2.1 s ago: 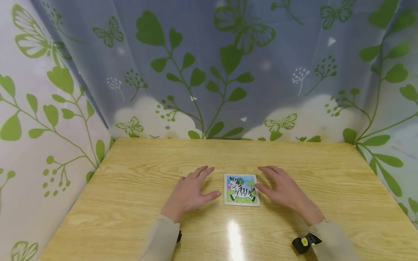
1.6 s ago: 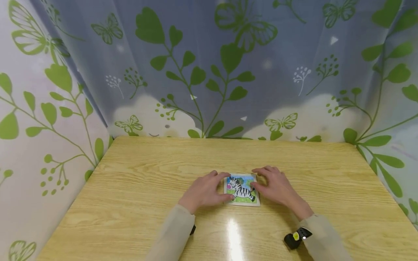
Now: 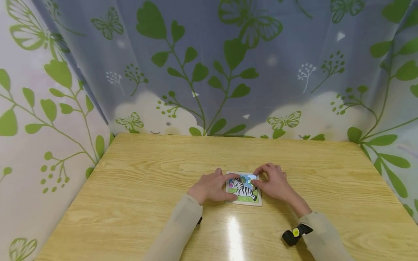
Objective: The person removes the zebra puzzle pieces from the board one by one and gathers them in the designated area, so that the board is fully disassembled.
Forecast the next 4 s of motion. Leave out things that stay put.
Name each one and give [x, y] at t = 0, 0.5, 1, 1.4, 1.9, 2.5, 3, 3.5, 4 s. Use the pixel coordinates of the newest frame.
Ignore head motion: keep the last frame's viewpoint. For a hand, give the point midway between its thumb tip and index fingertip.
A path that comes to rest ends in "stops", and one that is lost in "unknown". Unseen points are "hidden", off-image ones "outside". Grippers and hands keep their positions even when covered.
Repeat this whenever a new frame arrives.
zebra puzzle board: [244, 188] [244, 188] [244, 188] [242, 188] [242, 188] [230, 183] stops
blue and green puzzle piece: [252, 178] [252, 178] [257, 174] [270, 171] [278, 169] [274, 166] stops
left hand: [237, 184] [237, 184] [237, 184] [235, 183] [240, 189] [228, 184] stops
right hand: [252, 176] [251, 174] [257, 171] [270, 168] [276, 166] [273, 163] [272, 163] [261, 168] [244, 177]

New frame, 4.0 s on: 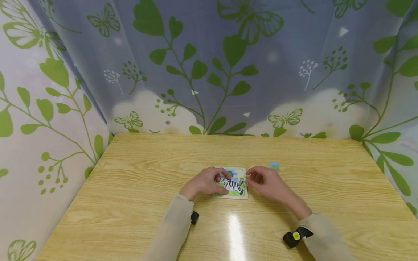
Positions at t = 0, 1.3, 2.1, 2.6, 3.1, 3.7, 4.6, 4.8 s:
zebra rump and tail puzzle piece: [239, 183] [239, 183] [239, 181] [245, 179] [266, 177] [286, 170] stops
right hand: [245, 176] [240, 179] [241, 177] [249, 175] [268, 173] [287, 166] stops

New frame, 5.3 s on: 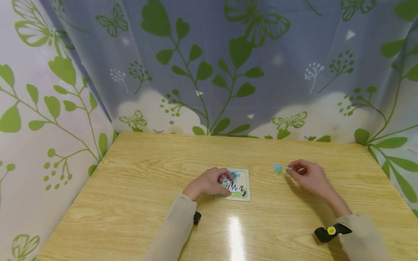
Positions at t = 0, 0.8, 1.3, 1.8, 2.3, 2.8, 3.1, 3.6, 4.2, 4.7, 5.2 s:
zebra hind leg puzzle piece: [242, 194] [242, 194] [242, 194] [242, 194] [242, 194] [243, 190] [243, 190] [244, 189] [260, 186] [275, 185] [292, 181]
right hand: [284, 167] [252, 182] [241, 188] [241, 189] [241, 188] [241, 188] [242, 187] [245, 184] [259, 181] [273, 178] [289, 175]

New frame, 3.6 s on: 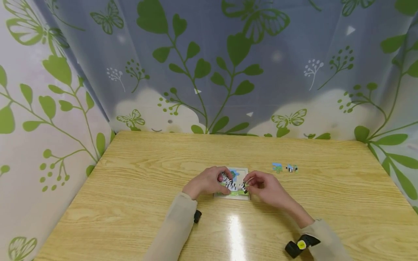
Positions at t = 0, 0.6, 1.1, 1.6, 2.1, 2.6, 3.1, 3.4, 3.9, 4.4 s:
zebra hind leg puzzle piece: [244, 188] [260, 185] [275, 184] [291, 180] [301, 172] [306, 168] stops
left hand: [230, 183] [230, 184] [230, 183] [230, 183] [230, 183] [230, 183] [230, 183] [230, 182] [227, 174] [226, 174]
right hand: [244, 183] [259, 179] [273, 177] [289, 173] [299, 166] [303, 162] [305, 162] [299, 162] [276, 166] [257, 168]

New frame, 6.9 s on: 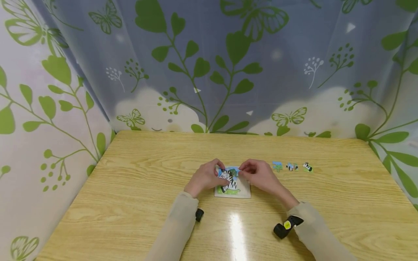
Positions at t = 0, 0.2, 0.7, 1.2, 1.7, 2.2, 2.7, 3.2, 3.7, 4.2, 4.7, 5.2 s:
sky and tree puzzle piece: [233, 172] [235, 172] [243, 173] [262, 173] [275, 175] [280, 178] stops
left hand: [226, 174] [226, 174] [226, 174] [226, 174] [225, 181] stops
right hand: [238, 170] [240, 170] [248, 171] [266, 171] [278, 175] [284, 176] [284, 176] [284, 176] [268, 174] [248, 174] [237, 177] [235, 178]

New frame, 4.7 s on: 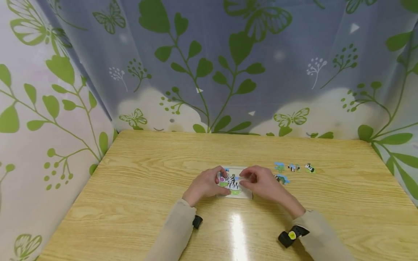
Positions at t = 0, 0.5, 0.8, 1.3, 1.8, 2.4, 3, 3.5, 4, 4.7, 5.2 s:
zebra striped body puzzle piece: [234, 181] [234, 181] [234, 181] [234, 181] [234, 181] [234, 181] [234, 180] [234, 180] [237, 178] [267, 178] [287, 182]
right hand: [239, 177] [236, 179] [236, 179] [236, 179] [236, 178] [236, 179] [236, 179] [236, 177] [240, 175] [268, 174] [287, 177]

